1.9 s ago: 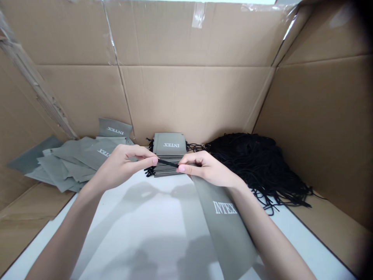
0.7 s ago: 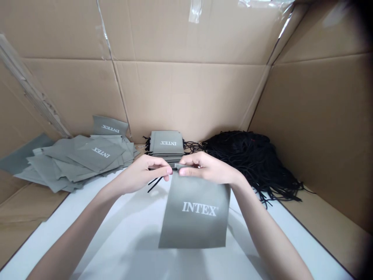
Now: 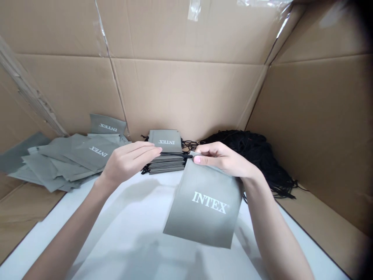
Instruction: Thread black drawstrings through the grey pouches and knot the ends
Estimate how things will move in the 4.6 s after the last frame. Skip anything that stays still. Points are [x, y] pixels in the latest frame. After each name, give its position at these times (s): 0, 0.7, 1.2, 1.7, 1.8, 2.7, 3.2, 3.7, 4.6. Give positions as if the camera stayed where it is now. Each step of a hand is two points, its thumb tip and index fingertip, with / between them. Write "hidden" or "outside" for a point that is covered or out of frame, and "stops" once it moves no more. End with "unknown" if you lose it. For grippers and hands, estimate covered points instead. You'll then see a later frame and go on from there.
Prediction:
grey INTEX pouch with black drawstring: [205, 202] [209, 200] [214, 206] [168, 250] [176, 246] [193, 222] [199, 175] [191, 189] [175, 205]
left hand: [154, 157]/[161, 155] [150, 153]/[153, 155] [144, 152]/[148, 152] [141, 157]/[146, 159] [141, 157]/[144, 161] [158, 174]/[164, 182] [165, 163]/[164, 180] [162, 162]/[169, 166] [160, 166]/[163, 163]
right hand: [194, 159]/[204, 167] [200, 158]/[209, 167] [204, 161]/[208, 168] [164, 166]/[157, 184] [165, 166]/[161, 184] [167, 173]/[170, 187] [179, 166]/[177, 172] [171, 172]/[164, 173] [168, 176]/[160, 178]

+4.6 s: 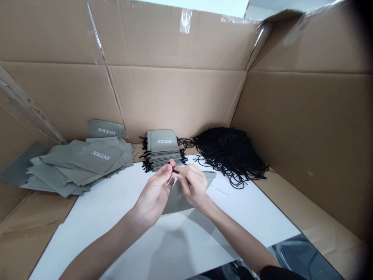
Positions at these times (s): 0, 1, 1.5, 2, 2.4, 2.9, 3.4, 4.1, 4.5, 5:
grey INTEX pouch with black drawstring: [185, 193] [203, 211] [206, 216] [206, 213] [207, 213] [215, 211] [215, 210] [217, 209] [204, 233] [222, 223]
left hand: [170, 166]/[173, 164] [160, 172]/[158, 179] [155, 172]/[150, 179] [158, 175]/[161, 174] [182, 182]/[181, 194] [174, 181]/[173, 193] [176, 181]/[177, 189] [171, 181]/[169, 190] [167, 177]/[167, 183] [159, 175]/[159, 181]
right hand: [178, 173]/[172, 175] [185, 185]/[187, 180] [189, 181]/[197, 185] [188, 179]/[195, 184] [182, 183]/[187, 188] [189, 181]/[195, 185] [189, 180]/[196, 184] [192, 179]/[200, 183] [186, 186]/[187, 196] [178, 182]/[180, 190]

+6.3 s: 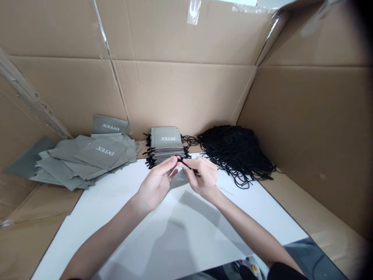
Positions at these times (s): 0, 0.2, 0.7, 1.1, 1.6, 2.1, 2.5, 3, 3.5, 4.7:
grey INTEX pouch with black drawstring: [184, 179] [179, 188] [196, 169] [183, 166] [165, 180] [166, 169] [171, 176] [168, 184] [166, 188] [166, 171]
left hand: [176, 158]/[177, 162] [173, 157]/[175, 159] [177, 161]/[173, 162] [168, 152]/[166, 152] [161, 154]/[156, 143] [164, 159]/[164, 130] [166, 165]/[167, 135] [166, 171]/[175, 151] [163, 176]/[180, 166] [161, 157]/[156, 139]
right hand: [181, 165]/[181, 167] [181, 164]/[181, 170] [182, 167]/[177, 170] [177, 158]/[171, 161] [167, 150]/[174, 155] [168, 163]/[176, 163] [169, 173]/[174, 170] [170, 182]/[174, 177] [171, 190]/[176, 185] [165, 159]/[161, 160]

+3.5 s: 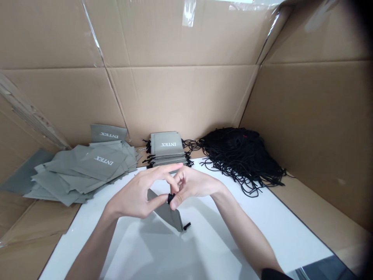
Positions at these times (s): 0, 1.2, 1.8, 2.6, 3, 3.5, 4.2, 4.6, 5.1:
grey INTEX pouch with black drawstring: [166, 208] [165, 188] [158, 190] [160, 189] [158, 187] [177, 211] [176, 214] [176, 211] [174, 207]
left hand: [163, 193]/[181, 182] [160, 172]/[153, 151] [160, 168]/[164, 168] [165, 170]/[165, 170] [161, 167]/[164, 166] [153, 164]/[155, 171] [167, 175]/[170, 185] [164, 176]/[169, 184] [170, 177]/[167, 187]
right hand: [171, 211]/[177, 203] [164, 174]/[159, 175] [165, 170]/[165, 177] [169, 168]/[167, 173] [167, 168]/[165, 164] [174, 169]/[176, 177] [175, 173]/[177, 181] [175, 170]/[176, 179] [175, 168]/[177, 177]

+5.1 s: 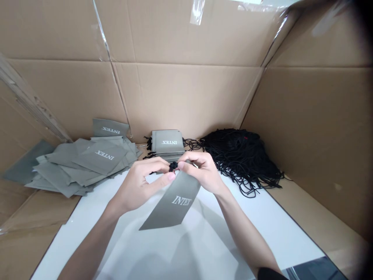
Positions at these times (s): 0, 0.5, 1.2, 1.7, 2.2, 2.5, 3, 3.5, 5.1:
grey INTEX pouch with black drawstring: [175, 201] [192, 223] [189, 224] [193, 226] [182, 200] [168, 220] [195, 225] [212, 236] [280, 220]
left hand: [172, 172]/[169, 182] [165, 182]/[155, 198] [176, 186]/[178, 185] [168, 184]/[170, 185] [167, 174]/[166, 180] [167, 175]/[167, 184] [174, 174]/[170, 189] [170, 185]/[157, 201] [216, 228]/[212, 237]
right hand: [178, 164]/[178, 172] [178, 180]/[185, 186] [174, 187]/[181, 191] [174, 184]/[185, 191] [180, 177]/[183, 183] [176, 177]/[180, 183] [174, 182]/[181, 188] [177, 184]/[182, 204] [261, 134]/[252, 157]

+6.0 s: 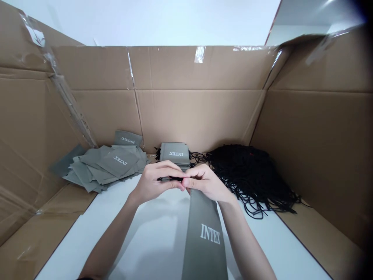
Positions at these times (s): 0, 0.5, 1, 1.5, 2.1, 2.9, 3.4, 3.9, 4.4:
grey INTEX pouch with black drawstring: [205, 237] [191, 228] [196, 223] [191, 215] [193, 211] [196, 211] [193, 212] [200, 218] [204, 224]
left hand: [187, 187]/[189, 179] [180, 185]/[183, 181] [180, 182]/[178, 180] [174, 184]/[181, 177] [174, 185]/[175, 195] [178, 181]/[177, 191] [164, 157]/[175, 185] [179, 177]/[175, 190] [177, 167]/[176, 182]
right hand: [180, 183]/[184, 193] [177, 185]/[181, 194] [178, 177]/[181, 191] [181, 179]/[182, 193] [177, 189]/[181, 197] [177, 181]/[183, 189] [175, 174]/[180, 185] [177, 174]/[181, 190] [181, 165]/[184, 180]

